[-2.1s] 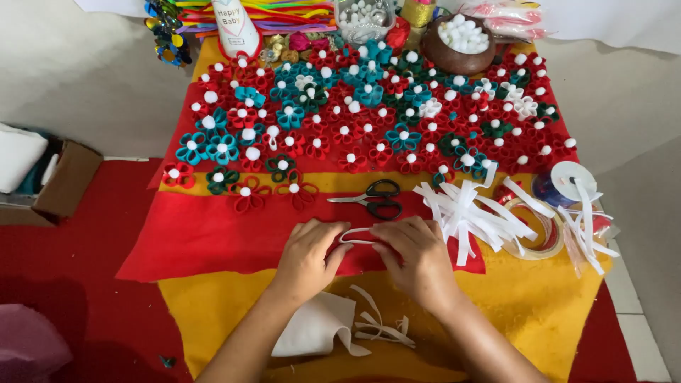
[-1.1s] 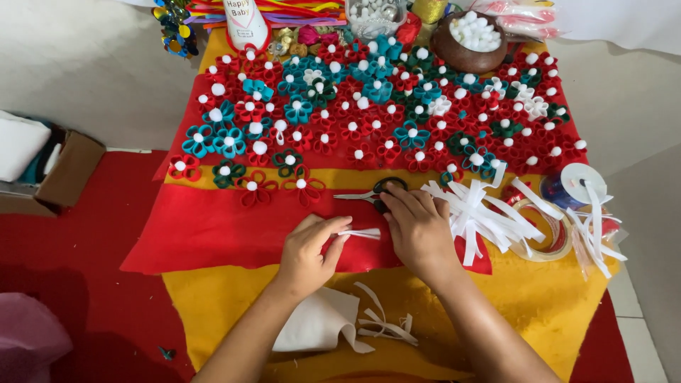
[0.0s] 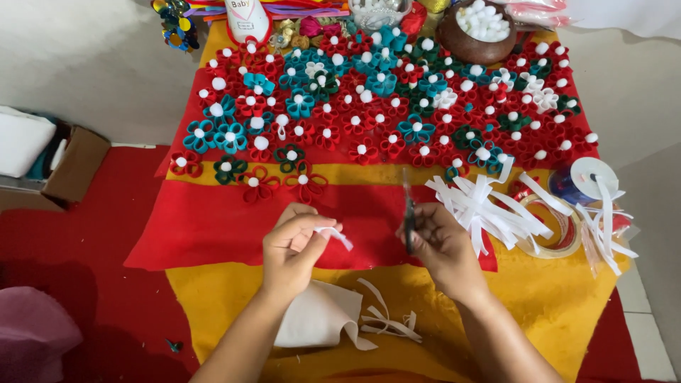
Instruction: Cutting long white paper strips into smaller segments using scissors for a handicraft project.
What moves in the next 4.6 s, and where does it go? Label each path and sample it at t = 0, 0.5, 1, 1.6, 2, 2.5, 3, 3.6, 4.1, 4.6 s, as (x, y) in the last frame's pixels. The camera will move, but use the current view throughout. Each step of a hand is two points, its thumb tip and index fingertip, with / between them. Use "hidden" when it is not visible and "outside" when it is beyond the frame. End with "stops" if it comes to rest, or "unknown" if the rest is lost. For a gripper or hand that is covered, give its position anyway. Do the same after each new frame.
black-handled scissors: (409, 213) (407, 236) (437, 225) (424, 240) (405, 246) (408, 245) (425, 243) (434, 250) (433, 248) (440, 248)
white paper strip: (335, 235) (362, 264) (381, 243) (378, 242) (372, 246) (374, 245) (380, 240) (386, 244) (383, 245) (384, 251)
left hand: (328, 233)/(332, 225) (370, 261)/(375, 233) (371, 264)/(368, 235) (357, 242)/(352, 228) (358, 243)/(356, 219) (363, 245)/(357, 219) (360, 243)/(347, 213) (367, 251)/(350, 213) (363, 251)/(343, 211) (365, 254)/(355, 229)
right hand: (410, 235)/(409, 220) (380, 257)/(396, 236) (403, 240)/(424, 219) (396, 250)/(414, 233) (391, 255)/(402, 238) (389, 252)/(403, 239) (391, 255)/(415, 233) (402, 249)/(425, 237) (400, 251)/(423, 239) (406, 265)/(434, 230)

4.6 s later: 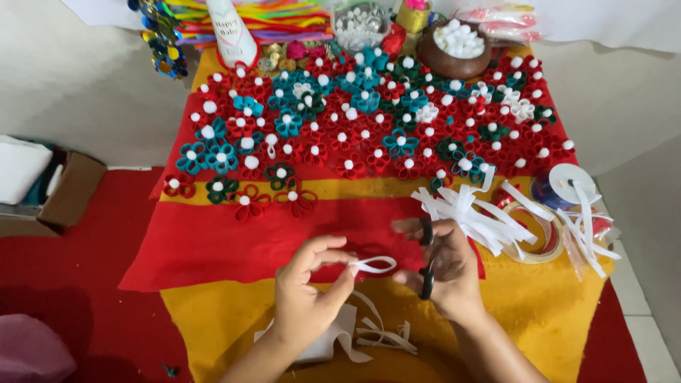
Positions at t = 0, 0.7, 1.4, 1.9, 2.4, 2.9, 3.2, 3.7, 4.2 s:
black-handled scissors: (428, 259) (400, 269) (425, 261) (419, 256) (433, 250) (445, 267) (403, 297) (403, 294) (405, 290)
white paper strip: (373, 264) (371, 278) (374, 271) (375, 269) (379, 266) (369, 244) (376, 247) (385, 259) (386, 260)
left hand: (355, 268)/(345, 244) (369, 282)/(370, 261) (364, 273)/(362, 264) (362, 273)/(363, 270) (391, 281)/(389, 244) (359, 247)/(371, 244) (365, 251)/(372, 256) (373, 259)/(384, 274) (376, 258)/(381, 270)
right hand: (396, 277)/(421, 241) (380, 280)/(395, 255) (401, 282)/(417, 243) (395, 270)/(416, 245) (407, 266)/(432, 240) (456, 286)/(440, 292) (435, 317)/(378, 320) (435, 314)/(391, 329) (430, 318)/(384, 315)

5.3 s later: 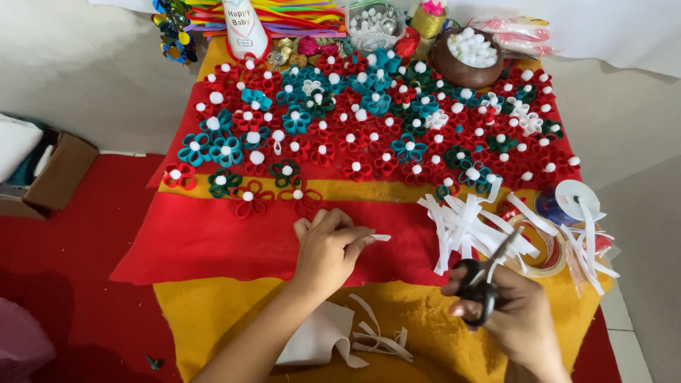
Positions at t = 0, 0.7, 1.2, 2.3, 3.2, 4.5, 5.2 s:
black-handled scissors: (485, 278) (492, 233) (501, 230) (432, 313) (438, 321) (455, 285) (448, 286)
white paper strip: hidden hidden hidden (421, 271) (393, 277) (404, 290) (395, 289)
left hand: (371, 241)/(373, 234) (355, 235)/(358, 234) (404, 287)/(420, 276) (402, 265)/(407, 238) (389, 265)/(382, 214) (400, 301)/(398, 308) (390, 296)/(388, 294)
right hand: (450, 306)/(456, 276) (485, 241)/(494, 233) (496, 240)/(507, 233) (431, 292)/(436, 293) (415, 296)/(436, 292) (414, 287)/(435, 277) (411, 292)/(428, 280)

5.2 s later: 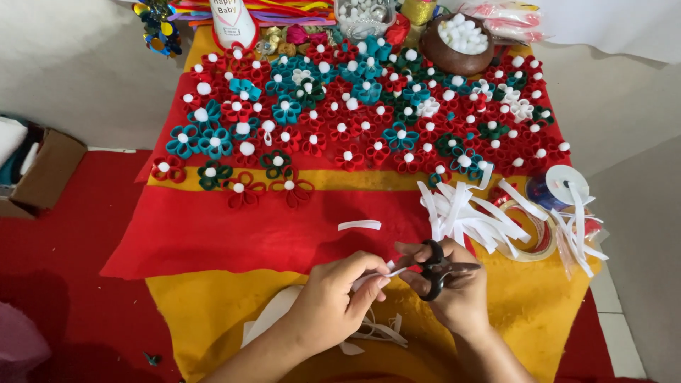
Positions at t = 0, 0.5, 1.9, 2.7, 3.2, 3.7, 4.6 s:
black-handled scissors: (442, 269) (450, 277) (435, 321) (440, 293) (425, 297) (439, 290) (437, 273)
white paper strip: (389, 273) (384, 285) (370, 266) (366, 267) (367, 267) (378, 271) (388, 271)
left hand: (384, 279)/(383, 278) (389, 288)/(385, 289) (364, 255)/(368, 251) (353, 252)/(351, 248) (349, 259)/(356, 258) (377, 278)/(359, 248) (390, 276)/(389, 267)
right hand: (406, 277)/(422, 264) (410, 278)/(427, 265) (394, 317)/(426, 296) (404, 280)/(434, 271) (382, 289)/(416, 272) (405, 288)/(430, 266) (400, 277)/(426, 253)

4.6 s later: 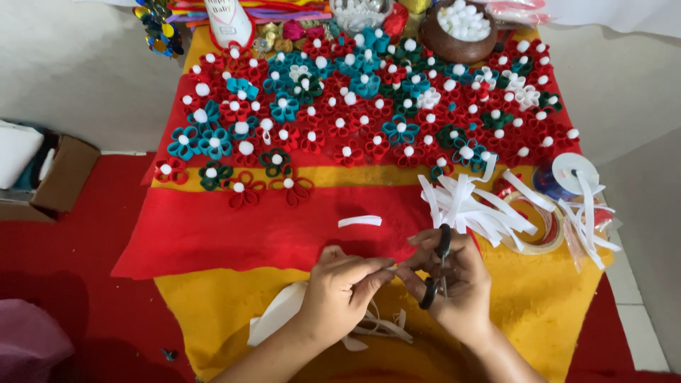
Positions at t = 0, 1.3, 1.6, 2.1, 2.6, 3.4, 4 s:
black-handled scissors: (439, 270) (417, 296) (422, 297) (422, 294) (453, 268) (519, 240) (473, 226)
white paper strip: (389, 269) (385, 256) (386, 260) (386, 261) (368, 242) (365, 220) (357, 220)
left hand: (392, 273)/(390, 264) (382, 265)/(385, 265) (384, 269)/(390, 269) (381, 269)/(386, 270) (358, 245)/(360, 245) (362, 221)/(352, 199) (382, 250)/(371, 246)
right hand: (402, 275)/(428, 250) (445, 305)/(393, 325) (458, 303)/(397, 329) (454, 306)/(412, 334) (459, 291)/(438, 304) (506, 257)/(504, 245) (468, 242)/(480, 229)

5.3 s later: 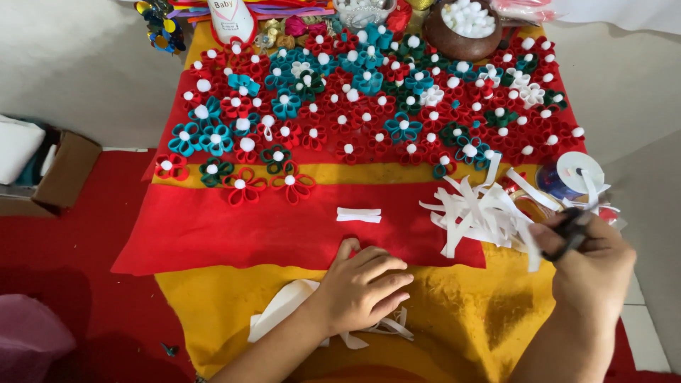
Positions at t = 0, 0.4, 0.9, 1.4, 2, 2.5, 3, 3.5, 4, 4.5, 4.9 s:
black-handled scissors: (575, 226) (517, 256) (438, 283) (416, 334) (452, 289) (451, 285) (441, 289) (439, 285) (435, 280) (448, 281) (463, 298)
white paper strip: (529, 240) (447, 253) (373, 258) (378, 267) (396, 275) (398, 277) (399, 276) (381, 269) (389, 267) (394, 271) (397, 272)
left hand: (409, 289)/(407, 278) (405, 316)/(416, 253) (372, 250)/(363, 217) (376, 248)/(372, 222) (382, 282)/(393, 244) (383, 284)/(403, 261) (395, 279)/(402, 272) (380, 263)/(388, 256) (384, 274)/(382, 252) (380, 271)/(381, 265) (378, 270)/(376, 267)
right hand: (533, 226)/(553, 218) (468, 267)/(478, 257) (408, 288)/(425, 276) (392, 319)/(401, 312) (409, 280)/(430, 274) (411, 277)/(431, 269) (405, 287)/(425, 272) (389, 310)/(421, 258) (399, 278)/(421, 270) (400, 288)/(424, 266) (419, 285)/(439, 282)

